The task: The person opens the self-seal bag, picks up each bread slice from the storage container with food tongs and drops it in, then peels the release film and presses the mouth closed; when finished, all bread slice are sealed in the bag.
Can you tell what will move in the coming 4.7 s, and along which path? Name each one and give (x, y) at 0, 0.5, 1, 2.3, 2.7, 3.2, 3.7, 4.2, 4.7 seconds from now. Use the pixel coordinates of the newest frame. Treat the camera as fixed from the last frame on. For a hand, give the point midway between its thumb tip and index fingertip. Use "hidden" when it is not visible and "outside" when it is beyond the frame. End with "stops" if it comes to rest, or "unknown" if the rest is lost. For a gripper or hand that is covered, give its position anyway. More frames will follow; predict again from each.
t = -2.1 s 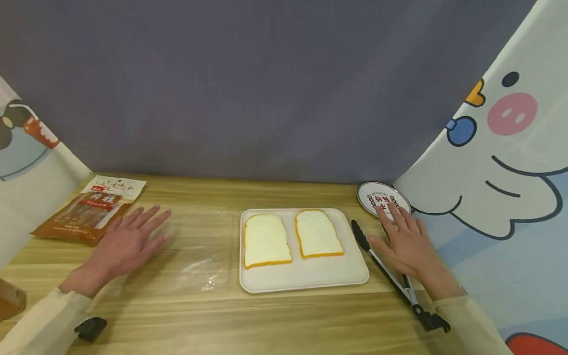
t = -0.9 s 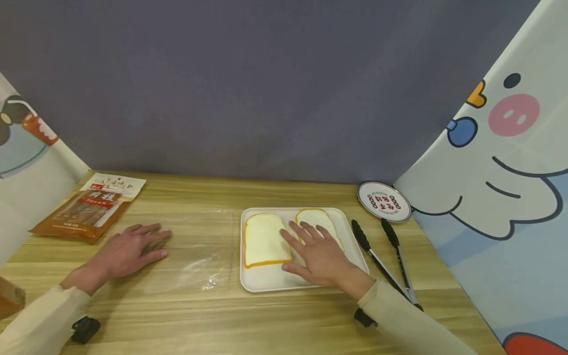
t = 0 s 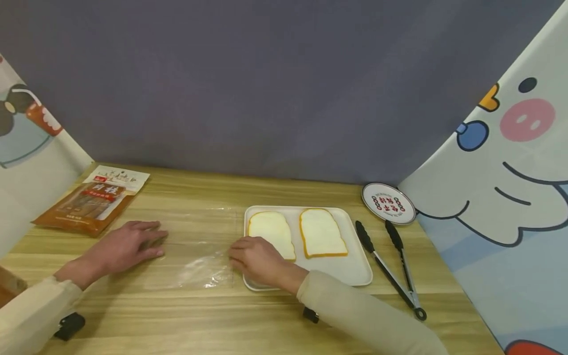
left hand: (163, 246) (159, 249) (159, 252) (160, 250) (156, 250) (155, 250) (150, 248) stops
right hand: (229, 263) (224, 273) (225, 274) (226, 275) (226, 275) (226, 274) (228, 276) stops

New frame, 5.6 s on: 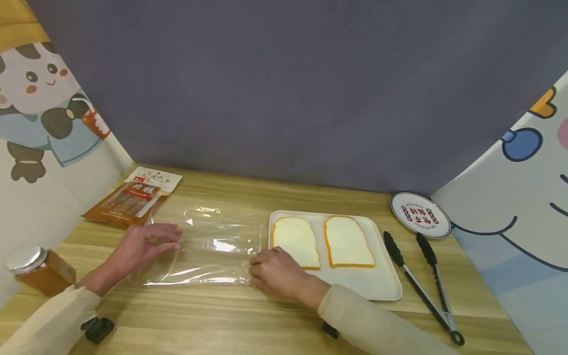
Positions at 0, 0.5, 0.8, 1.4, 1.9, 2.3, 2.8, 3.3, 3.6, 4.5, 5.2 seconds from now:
right hand: (252, 281) (253, 281) (253, 279) (254, 280) (266, 265) (308, 253) (383, 256) (424, 272) (437, 280) (439, 296) (445, 289)

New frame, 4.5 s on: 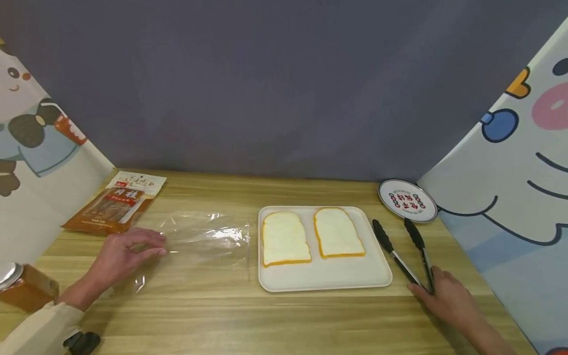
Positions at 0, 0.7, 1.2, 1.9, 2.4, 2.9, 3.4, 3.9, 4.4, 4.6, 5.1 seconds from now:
black-tipped metal food tongs: (411, 266) (415, 266) (405, 268) (404, 269) (404, 269) (403, 267) (405, 269) (395, 264) stops
white bread slice with orange crust: (338, 234) (338, 234) (338, 234) (338, 234) (338, 234) (338, 234) (338, 234) (328, 228) (327, 230) stops
white rectangular tray: (322, 248) (322, 248) (322, 248) (322, 248) (322, 248) (322, 248) (322, 248) (316, 245) (314, 245) stops
right hand: (428, 280) (433, 272) (425, 281) (428, 287) (426, 288) (435, 298) (441, 301) (416, 285) unknown

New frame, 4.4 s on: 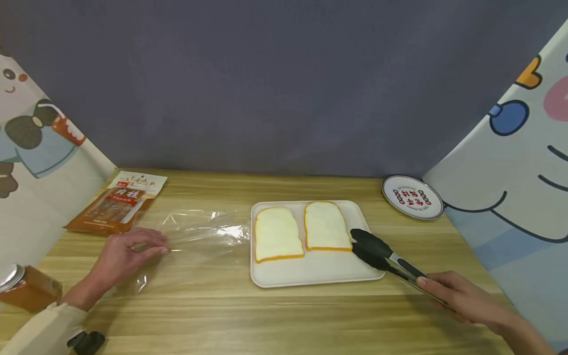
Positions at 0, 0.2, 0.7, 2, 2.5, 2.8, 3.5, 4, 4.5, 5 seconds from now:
black-tipped metal food tongs: (398, 264) (398, 265) (394, 264) (377, 260) (380, 258) (383, 258) (389, 260) (393, 261) (395, 263) (398, 260)

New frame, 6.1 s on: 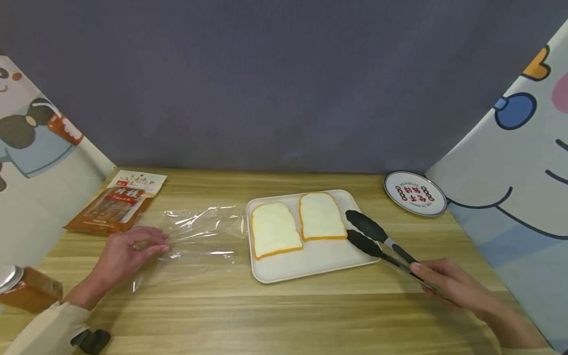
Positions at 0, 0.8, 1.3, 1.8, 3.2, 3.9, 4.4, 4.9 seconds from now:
black-tipped metal food tongs: (390, 250) (387, 253) (385, 253) (381, 256) (381, 251) (388, 249) (378, 251) (376, 254)
right hand: (424, 279) (419, 280) (416, 281) (411, 283) (414, 279) (412, 271) (403, 276) (401, 279)

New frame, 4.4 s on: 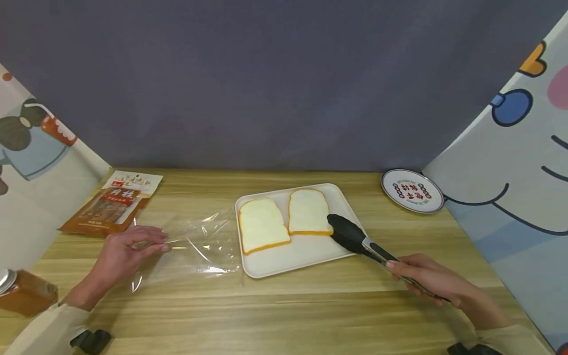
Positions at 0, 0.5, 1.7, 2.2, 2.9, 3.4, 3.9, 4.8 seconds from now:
black-tipped metal food tongs: (375, 249) (373, 253) (385, 246) (370, 249) (335, 253) (328, 253) (321, 254) (314, 244)
white bread slice with orange crust: (310, 213) (308, 211) (318, 208) (292, 212) (253, 232) (246, 243) (239, 254) (235, 252)
left hand: (164, 246) (164, 247) (160, 246) (156, 245) (151, 246) stops
right hand: (400, 275) (398, 278) (412, 277) (401, 278) (368, 276) (362, 276) (356, 272) (350, 259)

